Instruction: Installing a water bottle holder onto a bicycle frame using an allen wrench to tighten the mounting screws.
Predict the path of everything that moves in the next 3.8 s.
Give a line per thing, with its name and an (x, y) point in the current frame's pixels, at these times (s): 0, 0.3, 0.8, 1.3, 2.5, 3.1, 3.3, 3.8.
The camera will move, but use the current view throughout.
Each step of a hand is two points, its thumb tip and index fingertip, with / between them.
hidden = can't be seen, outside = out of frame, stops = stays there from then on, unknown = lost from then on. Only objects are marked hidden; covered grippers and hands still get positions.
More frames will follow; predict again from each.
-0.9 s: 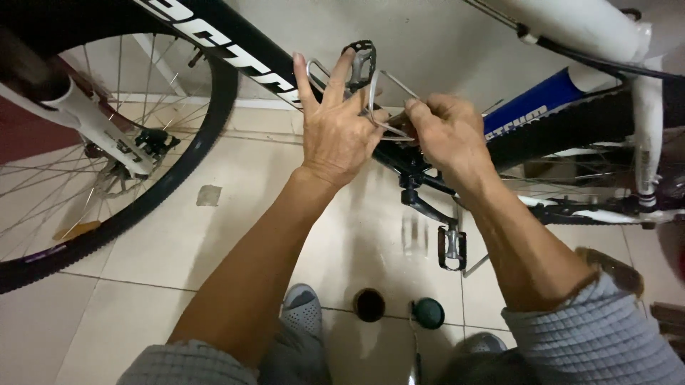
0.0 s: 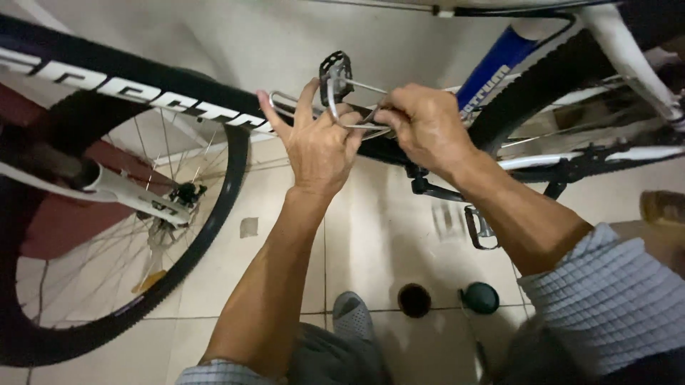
right hand: (374, 114)/(384, 114) (374, 114)/(384, 125) (386, 124)/(377, 97) (373, 108)/(376, 116) (375, 113)/(380, 116) (380, 120)/(368, 113) (384, 126)/(368, 108) (374, 93)/(379, 117)

